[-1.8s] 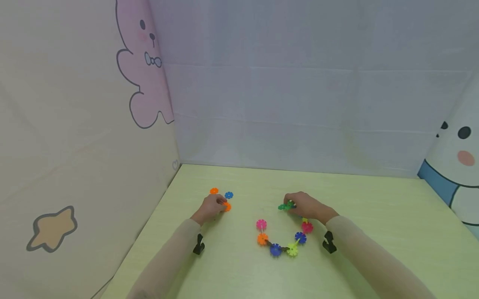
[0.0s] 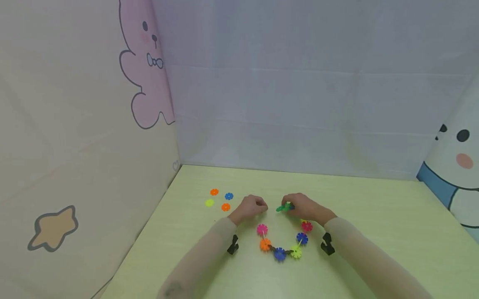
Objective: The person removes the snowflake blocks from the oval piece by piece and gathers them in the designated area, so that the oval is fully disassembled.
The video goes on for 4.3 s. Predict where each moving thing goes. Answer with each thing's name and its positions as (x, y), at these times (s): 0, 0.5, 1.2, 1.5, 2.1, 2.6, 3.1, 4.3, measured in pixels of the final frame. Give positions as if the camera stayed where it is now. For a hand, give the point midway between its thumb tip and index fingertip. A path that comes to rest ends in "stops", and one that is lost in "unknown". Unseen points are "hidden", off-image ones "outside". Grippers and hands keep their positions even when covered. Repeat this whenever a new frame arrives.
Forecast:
dark green snowflake block: (280, 209) (280, 209) (276, 208) (276, 207) (277, 206) (277, 207) (276, 207) (254, 203)
left hand: (266, 209) (275, 211) (275, 211) (276, 210) (279, 208) (278, 209) (277, 208) (254, 202)

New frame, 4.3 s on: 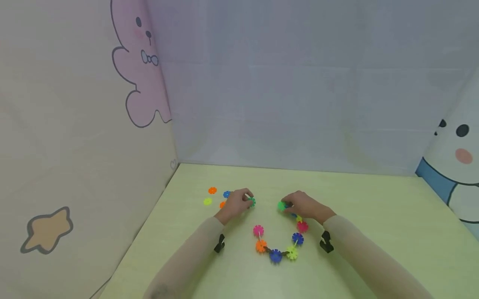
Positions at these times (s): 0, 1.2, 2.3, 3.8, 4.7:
dark green snowflake block: (252, 201) (241, 199) (242, 194) stops
left hand: (252, 200) (240, 200) (240, 197) (263, 210) (273, 209)

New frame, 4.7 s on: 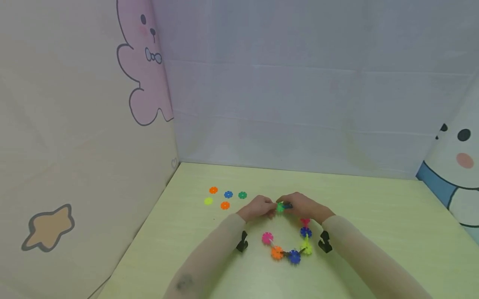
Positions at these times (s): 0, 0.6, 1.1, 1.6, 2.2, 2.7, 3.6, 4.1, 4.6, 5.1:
light green snowflake block: (280, 208) (278, 207) (277, 207) (275, 208) (275, 208) (275, 208) (266, 204) (252, 204) (244, 205) (243, 205)
left hand: (274, 210) (272, 209) (273, 210) (275, 208) (274, 208) (274, 207) (267, 204) (251, 202) (242, 204) (240, 204)

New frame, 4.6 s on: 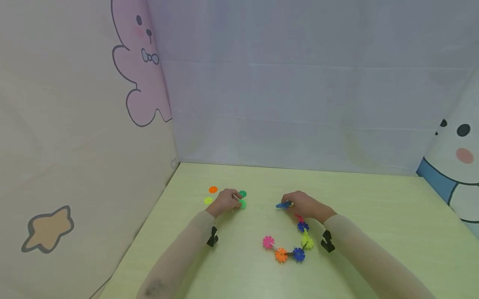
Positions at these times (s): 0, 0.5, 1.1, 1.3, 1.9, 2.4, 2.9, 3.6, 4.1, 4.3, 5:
blue snowflake block: (281, 205) (280, 205) (280, 206) (281, 206) (281, 206) (279, 207) (277, 206) (275, 205) (275, 204) (275, 204) (252, 199)
left hand: (241, 203) (239, 203) (253, 201) (259, 203) (273, 207) (276, 209) (275, 209) (275, 208) (276, 207) (274, 207) (253, 201)

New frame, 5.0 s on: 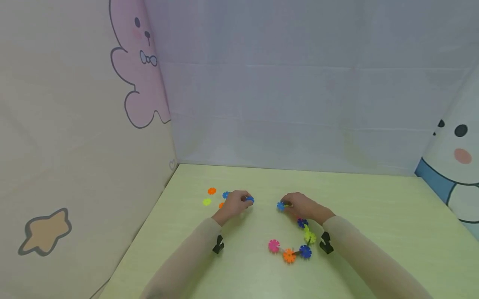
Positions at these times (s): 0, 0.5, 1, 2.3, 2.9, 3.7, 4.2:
blue snowflake block: (250, 200) (231, 202) (219, 209) (213, 213) stops
left hand: (252, 202) (230, 201) (218, 207) (222, 203) (248, 200) (270, 208) (275, 209)

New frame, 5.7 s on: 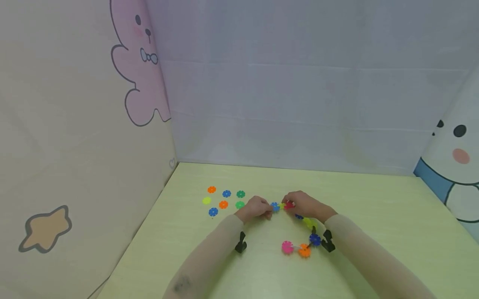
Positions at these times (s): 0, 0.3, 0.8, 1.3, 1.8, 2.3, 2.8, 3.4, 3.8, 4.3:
light blue snowflake block: (275, 207) (275, 207) (275, 208) (275, 209) (271, 205) (251, 203) (235, 214) (231, 217) stops
left hand: (271, 211) (273, 209) (276, 207) (275, 207) (272, 205) (252, 202) (235, 212) (230, 215) (228, 214) (234, 209)

